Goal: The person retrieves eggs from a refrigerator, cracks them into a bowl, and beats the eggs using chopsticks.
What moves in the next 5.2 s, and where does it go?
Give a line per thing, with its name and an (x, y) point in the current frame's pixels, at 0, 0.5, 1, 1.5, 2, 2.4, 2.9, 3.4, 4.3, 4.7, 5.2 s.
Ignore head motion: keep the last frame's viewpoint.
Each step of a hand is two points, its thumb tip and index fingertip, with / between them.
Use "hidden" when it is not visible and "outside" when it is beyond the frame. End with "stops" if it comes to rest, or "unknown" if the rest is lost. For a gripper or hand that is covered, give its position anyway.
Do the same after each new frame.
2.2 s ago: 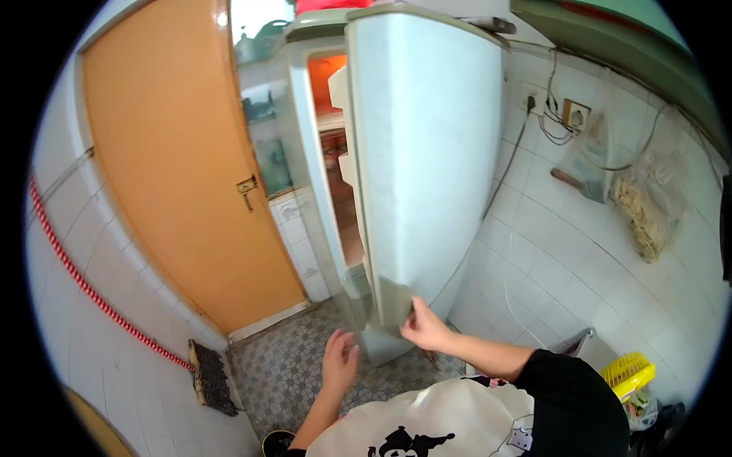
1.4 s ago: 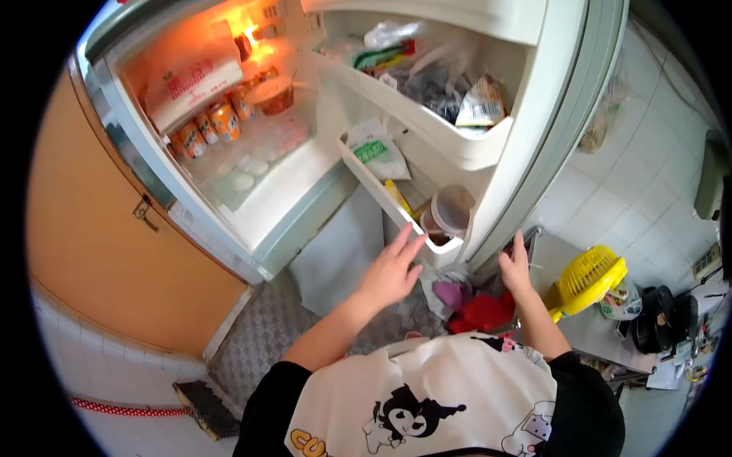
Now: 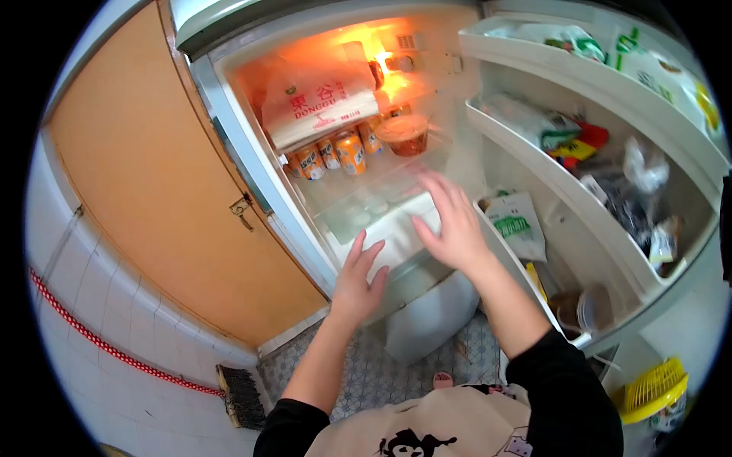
Donggu noodle bag: (320, 101) (316, 98) (322, 96) (384, 119) (355, 91) (302, 98) (313, 94) (301, 99) (301, 110) (308, 103) (307, 108)
plastic bag of round fruit: hidden hidden hidden (304, 94) (304, 94) (310, 89) (315, 85) (319, 81) (331, 88) (371, 77) (350, 83)
left hand: (387, 274)/(382, 246) (337, 219)/(335, 199) (344, 157)/(321, 141) (401, 167)/(381, 147) (366, 137)/(341, 120) (359, 138)/(332, 112) (363, 118)/(367, 105) (306, 121)/(311, 112) (323, 128)/(322, 111) (368, 103)/(367, 99) (344, 121)/(338, 104)
right hand: (420, 219)/(427, 180) (346, 81)/(356, 72) (366, 66)/(376, 70) (455, 147)/(467, 165) (432, 92)/(441, 105) (335, 68)/(348, 75) (374, 82)/(374, 80) (338, 100)/(346, 79) (333, 98)/(350, 74) (375, 91)/(388, 72) (357, 110)/(374, 83)

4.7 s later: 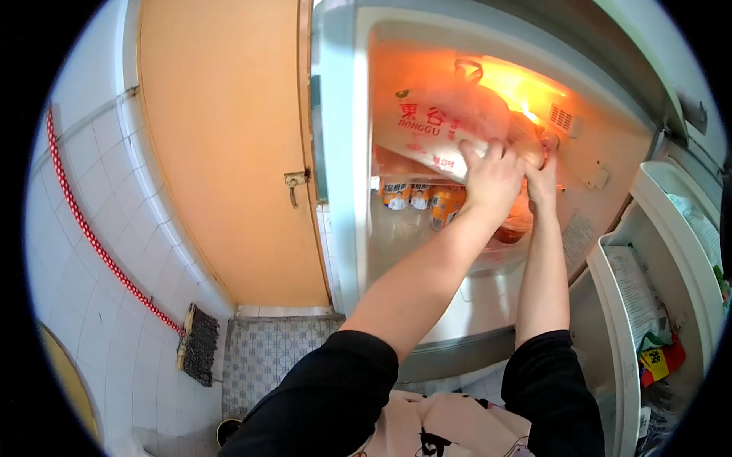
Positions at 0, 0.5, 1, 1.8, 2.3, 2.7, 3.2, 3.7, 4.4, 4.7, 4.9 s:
refrigerator door: (652, 320) (652, 320) (652, 320) (652, 320) (616, 439) outside hidden hidden hidden hidden hidden
plastic bag of round fruit: (515, 131) (490, 127) (499, 132) (499, 132) hidden hidden hidden hidden hidden hidden hidden
left hand: (510, 172)/(511, 166) (476, 181)/(478, 155) (488, 352)/(509, 334) outside outside outside outside outside outside unknown
right hand: (520, 157)/(539, 140) (491, 170)/(524, 148) (498, 356)/(533, 336) outside outside outside outside outside outside unknown

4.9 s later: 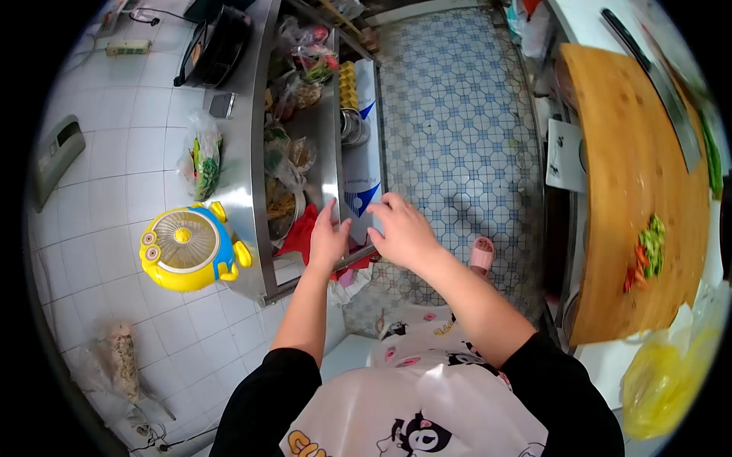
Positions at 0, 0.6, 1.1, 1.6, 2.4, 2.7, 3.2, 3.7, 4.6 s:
clear bag of tomatoes: (311, 38) (311, 38) (311, 38) (307, 42) (315, 40) outside outside hidden hidden
left hand: (348, 222)/(334, 202) (309, 136)/(290, 130) (302, 139)/(289, 135) (308, 21)/(283, 25) (298, 15)/(295, 13) outside unknown
right hand: (374, 230)/(374, 210) (359, 139)/(358, 126) (373, 119)/(372, 111) (365, 39)/(362, 31) outside outside unknown

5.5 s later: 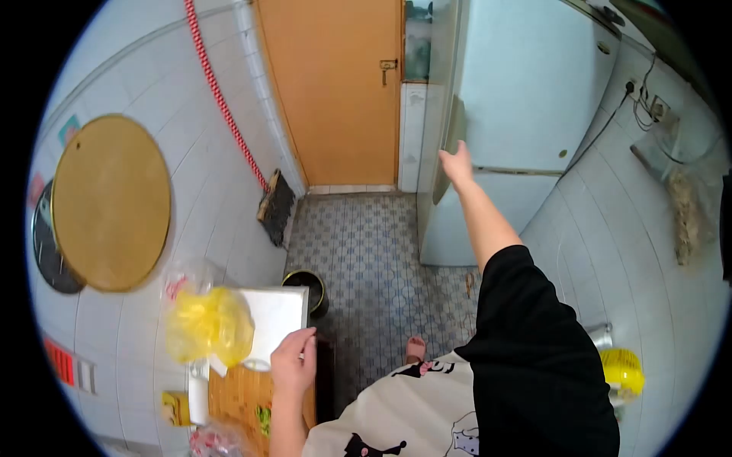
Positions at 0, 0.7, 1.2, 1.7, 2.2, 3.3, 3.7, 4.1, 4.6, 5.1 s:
refrigerator door: (526, 91) (568, 130) (627, 208) (621, 153) stops
large white egg: hidden hidden hidden hidden hidden (494, 113) (490, 115) (487, 125) (488, 127) (486, 98)
left hand: (310, 339)/(310, 332) (467, 172)/(471, 165) (505, 159)/(511, 156) (491, 111)/(488, 111) (493, 98)/(495, 102) (505, 127)/(505, 123) (506, 139)/(506, 138) (502, 141)/(508, 141) (503, 137)/(508, 137) (478, 96)/(476, 85)
right hand: (441, 152)/(460, 141) (510, 216)/(523, 202) (601, 266)/(608, 273) (552, 177)/(560, 164) (538, 138)/(542, 127) (530, 123)/(532, 114) (490, 115)/(486, 108) (492, 129)/(483, 117) (495, 133)/(486, 124) (489, 103)/(481, 88)

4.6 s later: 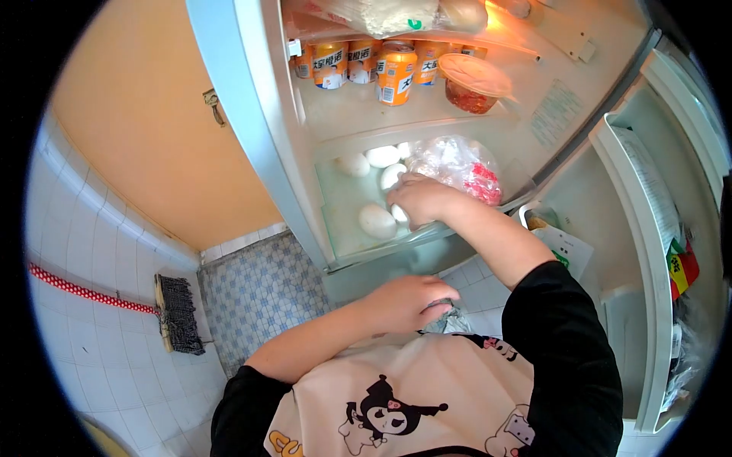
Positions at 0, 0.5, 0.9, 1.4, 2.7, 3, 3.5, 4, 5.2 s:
large white egg: (401, 210) (395, 193) (375, 193) (368, 197) (359, 227) (379, 226) (406, 202) hidden hidden
large white egg: (376, 221) (376, 221) (376, 221) (376, 221) (408, 184) (488, 227) (497, 216) (398, 203) hidden
clear red-printed bag of eggs: (457, 168) (457, 168) (457, 168) (457, 168) (457, 168) (457, 168) (457, 168) (457, 168) (474, 174)
left hand: (446, 311)/(454, 297) (376, 216)/(365, 174) (383, 202)/(357, 165) (380, 206)/(363, 178) (370, 242)/(345, 199) (390, 244)/(369, 196) (410, 219)/(400, 179) (368, 239)/(365, 226) (452, 181)/(449, 168)
right hand: (417, 227)/(395, 205) (404, 216)/(379, 163) (385, 221)/(359, 151) (395, 206)/(383, 152) (404, 212)/(406, 165) (478, 239)/(492, 202) (483, 226)/(507, 193) (405, 225)/(409, 207) (507, 157)/(505, 143)

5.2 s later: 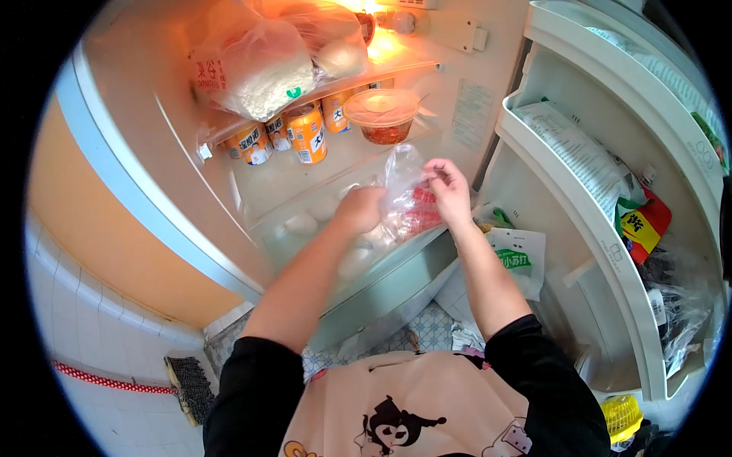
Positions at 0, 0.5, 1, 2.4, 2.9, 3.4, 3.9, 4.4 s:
clear red-printed bag of eggs: (405, 203) (398, 209) (394, 199) (405, 212) (400, 211) (401, 213) (391, 216) (389, 213)
left hand: (385, 217)/(382, 205) (391, 221)/(398, 211) (400, 215)/(403, 212) (407, 215)/(411, 206) (388, 209)/(390, 203) (385, 214)/(373, 214) (364, 243)/(358, 244) (370, 235)/(364, 235)
right hand: (430, 177)/(424, 165) (409, 240)/(412, 240) (413, 209)/(415, 197) (406, 217)/(408, 199) (420, 178)/(415, 155) (433, 223)/(415, 219) (381, 222)/(381, 215) (385, 233)/(384, 223)

